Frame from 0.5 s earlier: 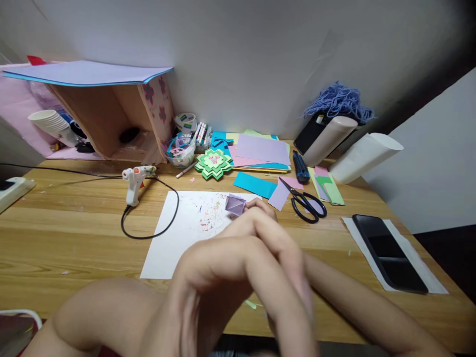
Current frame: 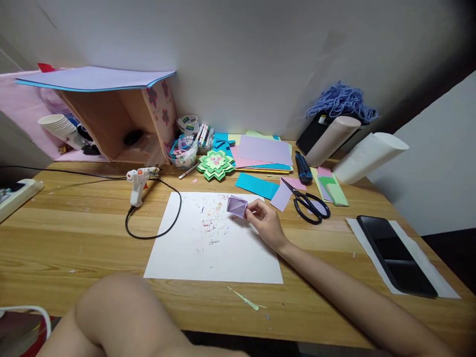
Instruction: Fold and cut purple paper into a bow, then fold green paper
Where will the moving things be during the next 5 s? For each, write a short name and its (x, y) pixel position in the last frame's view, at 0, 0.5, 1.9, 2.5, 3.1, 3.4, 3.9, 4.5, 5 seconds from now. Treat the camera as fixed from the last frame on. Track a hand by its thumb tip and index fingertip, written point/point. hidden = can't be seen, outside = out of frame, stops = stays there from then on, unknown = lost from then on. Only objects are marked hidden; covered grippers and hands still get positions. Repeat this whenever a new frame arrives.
right hand: (245, 211)/(247, 213) (245, 211)/(247, 214) (244, 212)/(243, 215) (253, 201)/(252, 205) (243, 212)/(243, 205) (243, 212)/(243, 208) (244, 211)/(242, 213) (243, 212)/(244, 215) (239, 215)/(237, 210)

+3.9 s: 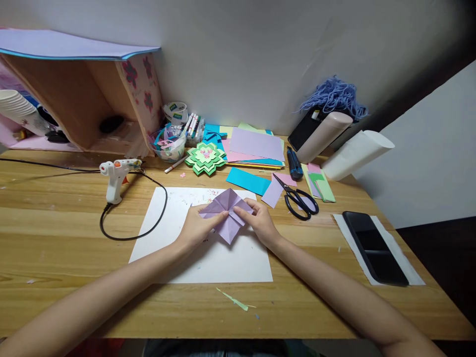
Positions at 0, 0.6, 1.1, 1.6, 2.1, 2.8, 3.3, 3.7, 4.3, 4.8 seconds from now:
left hand: (230, 213)/(226, 215) (228, 211)/(226, 209) (225, 207)/(224, 209) (226, 208)/(223, 206) (230, 214)/(226, 204) (231, 215)/(226, 202) (227, 208)/(226, 211) (230, 213)/(228, 212) (230, 211)/(230, 213) (229, 206)/(225, 220)
right hand: (235, 208)/(234, 211) (235, 210)/(235, 213) (231, 213)/(228, 207) (229, 215)/(226, 211) (231, 211)/(230, 210) (231, 214)/(230, 210) (230, 215)/(229, 211) (229, 215)/(230, 213) (230, 215)/(229, 211) (233, 211)/(233, 207)

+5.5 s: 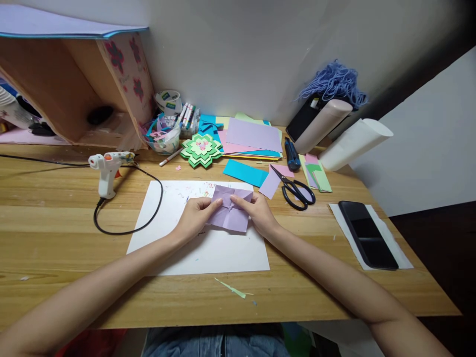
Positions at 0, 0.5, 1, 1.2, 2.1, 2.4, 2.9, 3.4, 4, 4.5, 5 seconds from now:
folded purple paper: (231, 208) (225, 212) (225, 203) (225, 204) (223, 198) (220, 196) (227, 194) (239, 179) (246, 181) (242, 175) (232, 167)
black scissors: (292, 188) (292, 188) (292, 188) (292, 188) (292, 188) (292, 188) (292, 188) (292, 188) (292, 188) (286, 183) (268, 208)
left hand: (224, 200)/(221, 216) (220, 197)/(215, 209) (225, 207)/(218, 198) (224, 207)/(218, 200) (221, 198)/(224, 196) (213, 191)/(216, 191) (218, 194)/(221, 189) (242, 182)/(238, 182) (254, 185)/(247, 182) (246, 180)/(242, 176) (233, 168)/(234, 167)
right hand: (232, 198)/(231, 199) (229, 205)/(232, 205) (232, 201)/(233, 201) (233, 199)/(232, 203) (229, 220)/(222, 210) (249, 186)/(244, 181) (236, 195)/(242, 180) (247, 186)/(256, 174) (279, 179)/(276, 177) (288, 191)/(294, 188) (289, 198)/(261, 220)

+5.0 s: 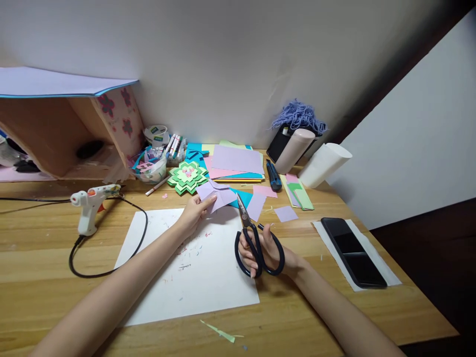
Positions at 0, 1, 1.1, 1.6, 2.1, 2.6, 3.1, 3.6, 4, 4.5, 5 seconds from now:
left hand: (216, 196)/(219, 193) (217, 197)/(219, 194) (217, 198)/(219, 194) (218, 199)/(218, 194) (221, 202)/(219, 194) (222, 204)/(219, 193) (222, 204)/(219, 193) (222, 203)/(219, 193) (223, 205)/(220, 194) stops
right hand: (268, 224)/(245, 247) (260, 224)/(241, 251) (260, 226)/(241, 250) (256, 228)/(240, 251) (258, 228)/(240, 251) (255, 229)/(239, 250) (251, 230)/(239, 250) stops

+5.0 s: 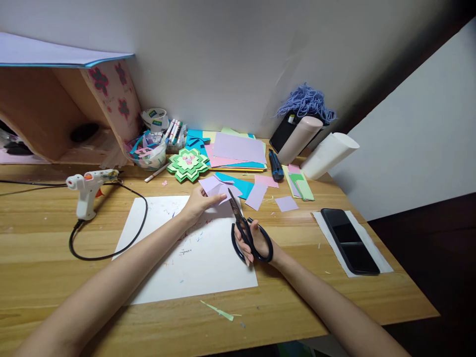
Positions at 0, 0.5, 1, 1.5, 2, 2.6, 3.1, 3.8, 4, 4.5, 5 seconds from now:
folded purple paper: (219, 188) (220, 189) (221, 191) (221, 192) (220, 191) (220, 184) (224, 239) (247, 199) (242, 201) (246, 201) (231, 200)
black scissors: (243, 225) (243, 226) (243, 226) (243, 226) (243, 227) (262, 215) (260, 214) (276, 209) (277, 208) (277, 209) (269, 208)
left hand: (226, 196)/(223, 185) (227, 197)/(225, 185) (228, 200)/(226, 189) (229, 201)/(228, 189) (228, 202)/(227, 192) (217, 184)/(218, 185) (226, 241)/(223, 236) (248, 214)/(248, 206) (242, 208)/(239, 208) (250, 217)/(244, 219) (239, 206)/(229, 224)

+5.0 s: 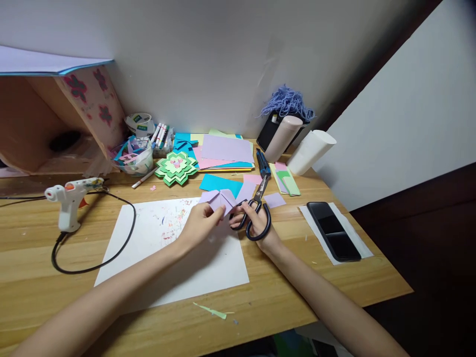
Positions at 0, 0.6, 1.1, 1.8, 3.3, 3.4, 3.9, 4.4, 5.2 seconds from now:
folded purple paper: (219, 201) (194, 186) (201, 189) (208, 189) (210, 189) (209, 189) (202, 199) stops
black scissors: (255, 206) (238, 230) (236, 226) (237, 219) (238, 219) (238, 220) (237, 234) stops
left hand: (226, 206)/(218, 225) (202, 194)/(193, 207) (213, 197)/(206, 216) (218, 200)/(210, 223) (219, 201)/(212, 225) (219, 200)/(211, 224) (222, 207)/(207, 227) (217, 209)/(204, 227) (216, 207)/(203, 226)
right hand: (243, 203)/(241, 209) (246, 232)/(233, 244) (222, 241)/(236, 235) (224, 235)/(242, 224) (223, 237)/(241, 225) (223, 237)/(241, 227) (242, 239)/(232, 249) (242, 237)/(229, 251) (236, 240)/(230, 250)

